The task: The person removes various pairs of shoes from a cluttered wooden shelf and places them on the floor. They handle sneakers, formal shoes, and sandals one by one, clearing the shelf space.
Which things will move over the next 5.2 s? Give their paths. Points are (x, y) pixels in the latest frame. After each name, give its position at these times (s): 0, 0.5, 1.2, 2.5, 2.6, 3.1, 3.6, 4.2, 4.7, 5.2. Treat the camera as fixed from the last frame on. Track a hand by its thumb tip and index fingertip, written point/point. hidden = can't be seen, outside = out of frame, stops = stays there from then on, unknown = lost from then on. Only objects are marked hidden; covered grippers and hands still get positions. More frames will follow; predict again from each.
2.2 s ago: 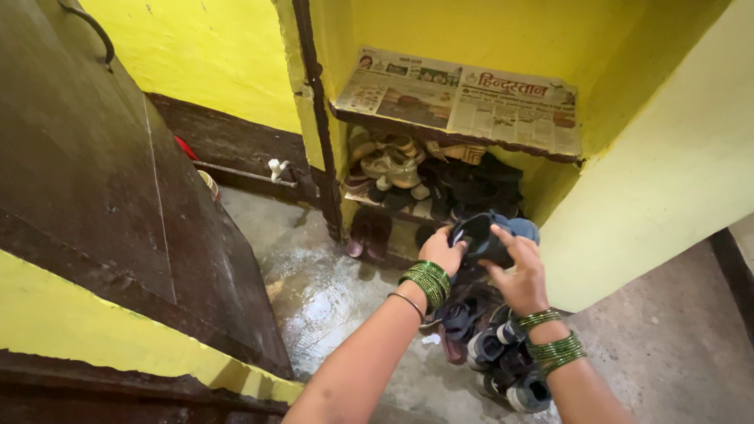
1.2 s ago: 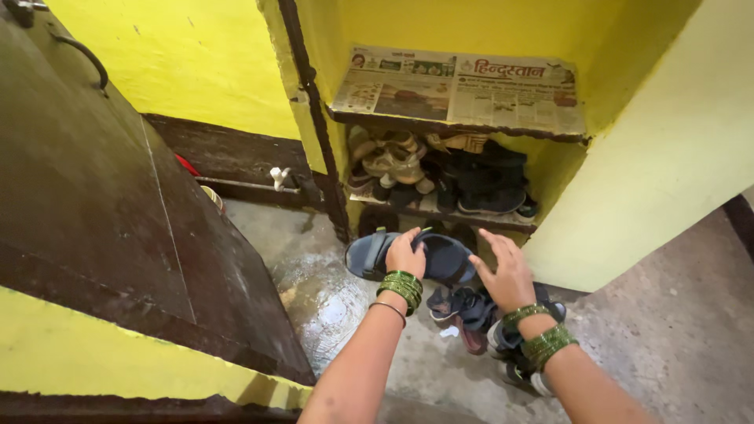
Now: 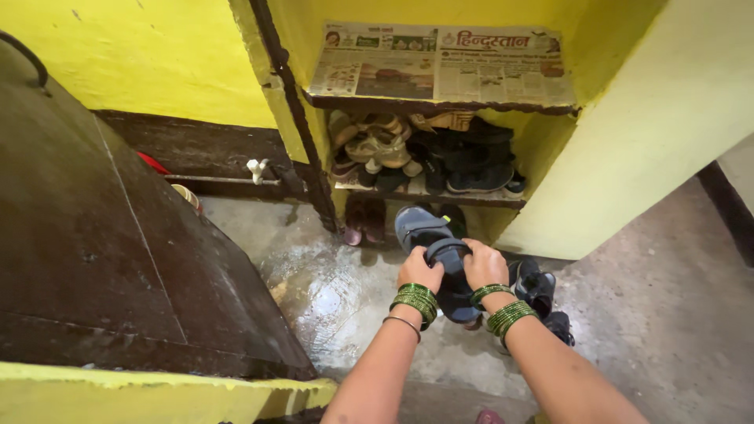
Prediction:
pair of blue strap sandals: (438, 259) (455, 270) (506, 307) (495, 297) (491, 295) (494, 272) (483, 286) stops
left hand: (438, 262)/(427, 250) (444, 265)/(438, 255) (505, 305)/(496, 294) (493, 329)/(488, 318) (490, 325)/(486, 314) (486, 312)/(484, 302) (484, 316)/(479, 307) (492, 310)/(491, 297) (508, 293)/(501, 278) (522, 274)/(510, 257)
right hand: (468, 255)/(464, 241) (473, 273)/(483, 254) (511, 358)/(521, 343) (488, 317)/(499, 317) (487, 309)/(497, 310) (489, 279)/(500, 273) (485, 294)/(490, 289) (489, 308)/(488, 301) (516, 278)/(514, 270) (533, 261)/(528, 254)

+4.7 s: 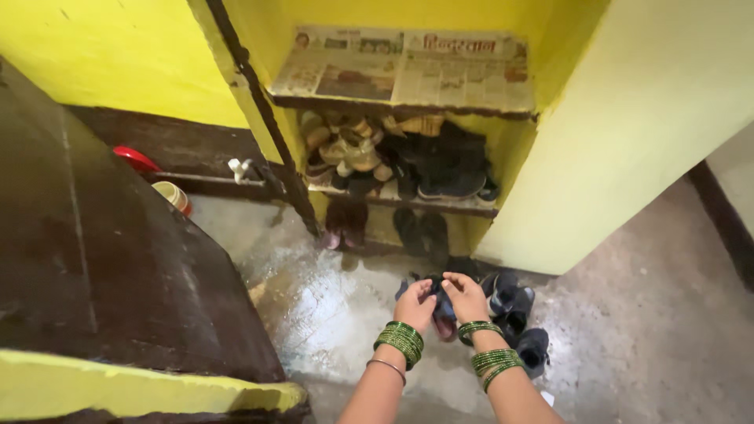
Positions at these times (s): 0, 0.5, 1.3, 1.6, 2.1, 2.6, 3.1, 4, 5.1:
left hand: (433, 297)/(430, 282) (439, 277)/(433, 260) (433, 212)/(431, 200) (434, 194)/(433, 182) (428, 152)/(428, 125) (424, 131)/(419, 94) (420, 128)/(423, 94) (418, 138)/(420, 100) (416, 133)/(423, 99)
right hand: (445, 282)/(446, 275) (454, 264)/(452, 258) (442, 218)/(443, 214) (448, 219)/(450, 215) (461, 212)/(459, 210) (461, 212)/(459, 210) (442, 195)/(442, 196) (429, 174)/(430, 169) (469, 168)/(470, 164)

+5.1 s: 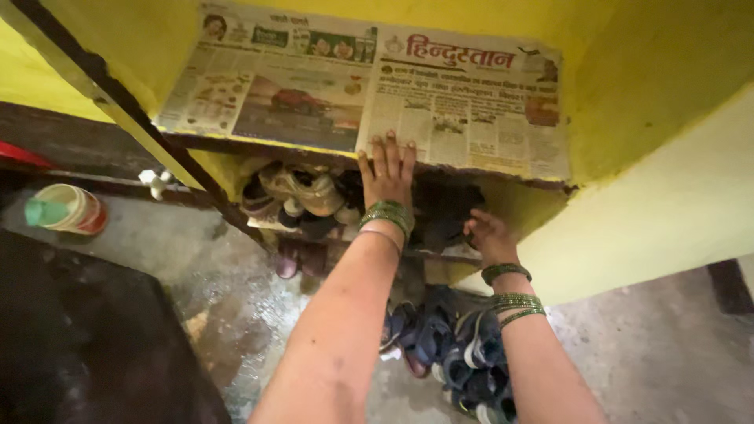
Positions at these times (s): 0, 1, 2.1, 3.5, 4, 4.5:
black flat sandal: (454, 210) (401, 372) (337, 397) outside outside outside
left hand: (397, 192)/(408, 139) (399, 332)/(401, 334) (357, 404)/(341, 346) outside outside outside
right hand: (470, 224)/(470, 213) (421, 308)/(413, 291) (422, 422)/(420, 403) outside outside outside

